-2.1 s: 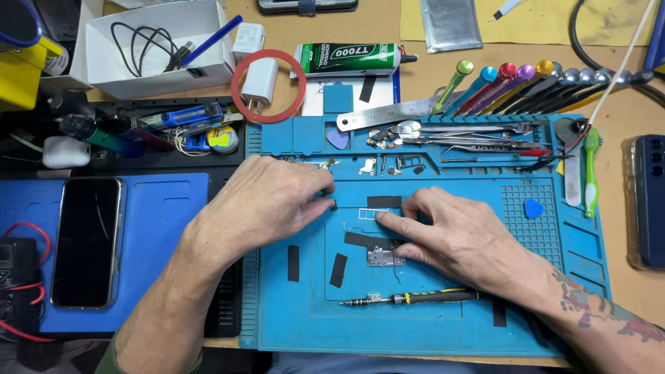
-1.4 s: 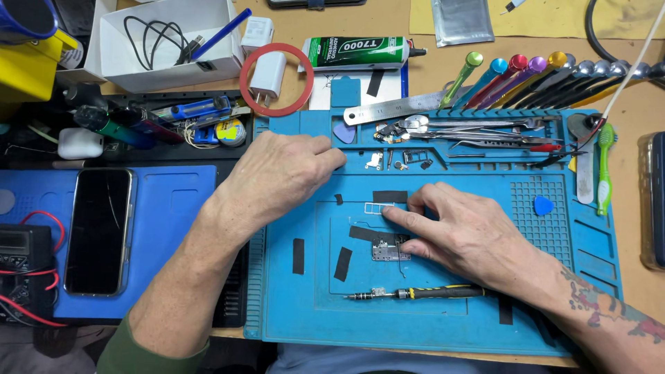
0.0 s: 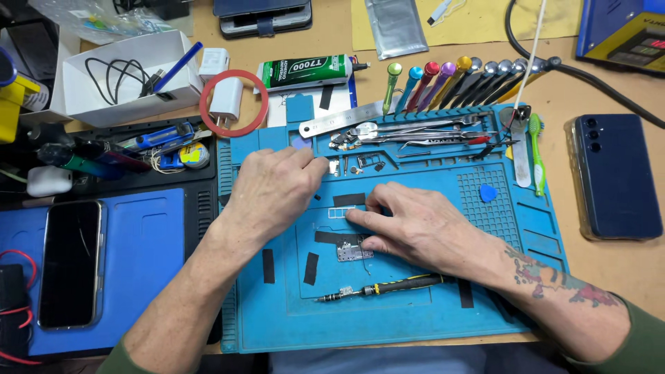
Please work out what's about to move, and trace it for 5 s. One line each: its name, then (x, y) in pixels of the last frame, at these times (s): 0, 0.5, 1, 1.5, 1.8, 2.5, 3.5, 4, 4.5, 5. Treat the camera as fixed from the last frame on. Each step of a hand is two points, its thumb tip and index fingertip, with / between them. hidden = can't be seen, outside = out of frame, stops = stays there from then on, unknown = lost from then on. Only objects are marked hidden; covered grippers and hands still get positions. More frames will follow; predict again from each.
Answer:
left hand: (300, 167)/(307, 177) (311, 174)/(318, 170) (302, 178)/(318, 165) (301, 177)/(322, 163) (299, 174)/(323, 162) (306, 180)/(313, 178) (290, 171)/(286, 173) (279, 167)/(281, 178) (282, 166)/(286, 178) (280, 168)/(279, 172)

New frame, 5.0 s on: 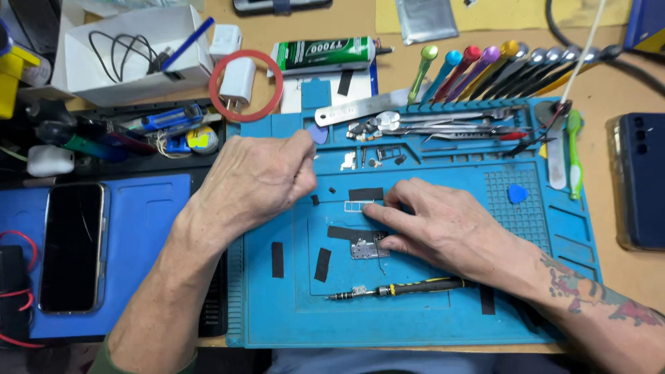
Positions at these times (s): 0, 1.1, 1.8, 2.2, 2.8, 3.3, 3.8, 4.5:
left hand: (298, 155)/(296, 159) (330, 168)/(355, 157) (338, 155)/(347, 153) (348, 165)/(378, 156) (354, 167)/(369, 163) (368, 163)/(364, 169) (366, 153)/(360, 166) (309, 192)/(299, 197)
right hand: (383, 243)/(370, 211) (381, 245)/(370, 211) (380, 246)/(371, 212) (381, 244)/(372, 212) (380, 244)/(370, 210) (386, 244)/(380, 215) (389, 243)/(386, 215) (389, 231)/(374, 204)

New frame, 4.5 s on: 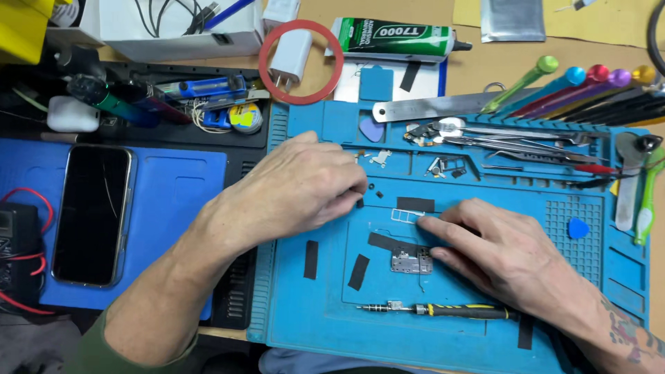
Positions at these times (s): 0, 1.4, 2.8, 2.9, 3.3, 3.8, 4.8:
left hand: (356, 194)/(345, 198) (388, 159)/(377, 161) (385, 140)/(382, 139) (378, 136)/(371, 144) (334, 168)/(337, 175) (327, 194)/(316, 179) (334, 161)/(337, 165)
right hand: (438, 251)/(425, 218) (432, 247)/(423, 221) (465, 164)/(452, 160) (457, 165)/(453, 162) (453, 158)/(457, 154) (443, 180)/(439, 172) (465, 154)/(463, 158)

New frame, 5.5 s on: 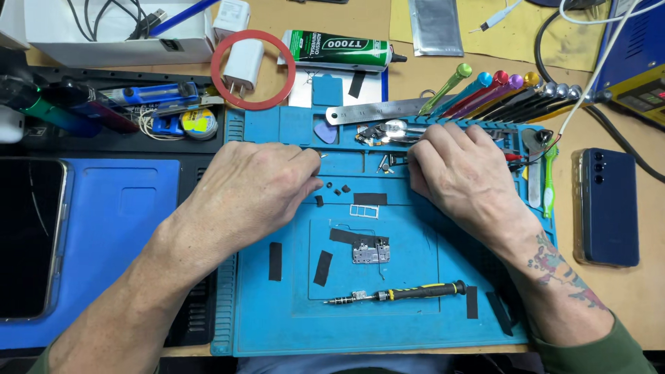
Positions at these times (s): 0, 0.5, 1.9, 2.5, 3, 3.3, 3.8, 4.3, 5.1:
left hand: (310, 176)/(310, 176) (312, 174)/(307, 179) (357, 182)/(347, 195) (366, 175)/(358, 183) (361, 176)/(358, 180) (355, 170)/(352, 174) (353, 169)/(349, 174) (324, 152)/(323, 158) (325, 158)/(323, 163)
right hand: (404, 159)/(424, 156) (409, 158)/(412, 156) (404, 163)/(406, 158) (410, 164)/(421, 165) (401, 160)/(401, 156) (396, 161)/(399, 159) (386, 185)/(397, 186) (389, 180)/(388, 169) (402, 168)/(387, 160)

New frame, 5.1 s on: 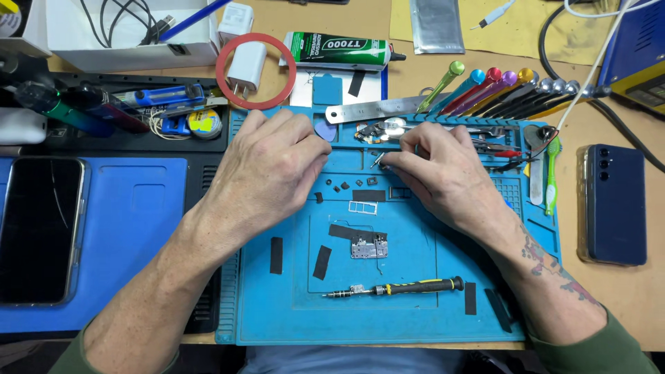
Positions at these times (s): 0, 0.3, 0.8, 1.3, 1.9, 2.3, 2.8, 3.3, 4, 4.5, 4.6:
left hand: (321, 153)/(320, 158) (321, 155)/(319, 159) (323, 159)/(320, 164) (323, 159)/(321, 165) (306, 152)/(308, 152) (317, 149)/(312, 152) (371, 182)/(358, 187) (374, 186)/(363, 205) (375, 198)/(367, 205) (305, 194)/(303, 209) (302, 190)/(299, 203)
right hand: (399, 163)/(384, 155) (410, 166)/(384, 158) (420, 167)/(388, 164) (424, 161)/(391, 163) (421, 163)/(389, 159) (412, 165)/(385, 160) (374, 195)/(367, 174) (375, 199)/(374, 187) (375, 203)/(382, 206) (378, 193)/(379, 194) (380, 190)/(380, 193)

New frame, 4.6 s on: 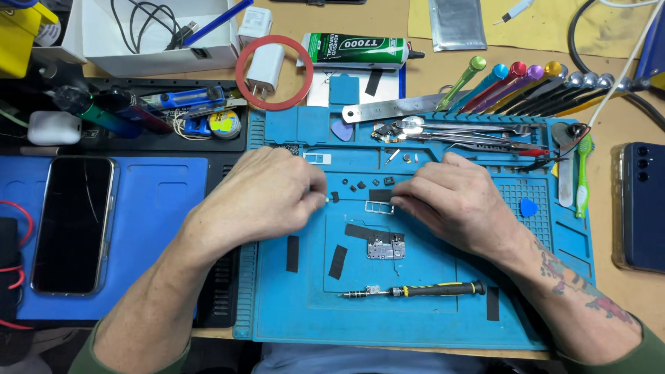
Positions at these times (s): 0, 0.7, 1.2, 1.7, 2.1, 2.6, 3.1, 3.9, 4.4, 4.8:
white SIM tray with solid end: (318, 158) (318, 158) (318, 158) (318, 158) (318, 158) (318, 158) (318, 158) (320, 161) (359, 193) (403, 228)
small silver metal bracket: (326, 206) (310, 203) (299, 201) (299, 201) (299, 201) (299, 201) (299, 201) (299, 201) hidden hidden
left hand: (317, 192)/(314, 205) (309, 185)/(306, 200) (307, 173)/(306, 181) (296, 153)/(303, 155) (311, 152)/(311, 156) (292, 139)/(279, 148) (281, 136)/(259, 152) (290, 147)/(289, 158) (385, 207)/(375, 206) (403, 227)/(411, 226)
right hand: (395, 192)/(396, 195) (396, 193)/(395, 195) (394, 196)/(392, 196) (400, 200)/(394, 200) (401, 203)/(394, 201) (400, 203)/(396, 202) (390, 204)/(405, 205) (391, 207)/(400, 206) (388, 215)/(387, 194) (390, 225)/(392, 231)

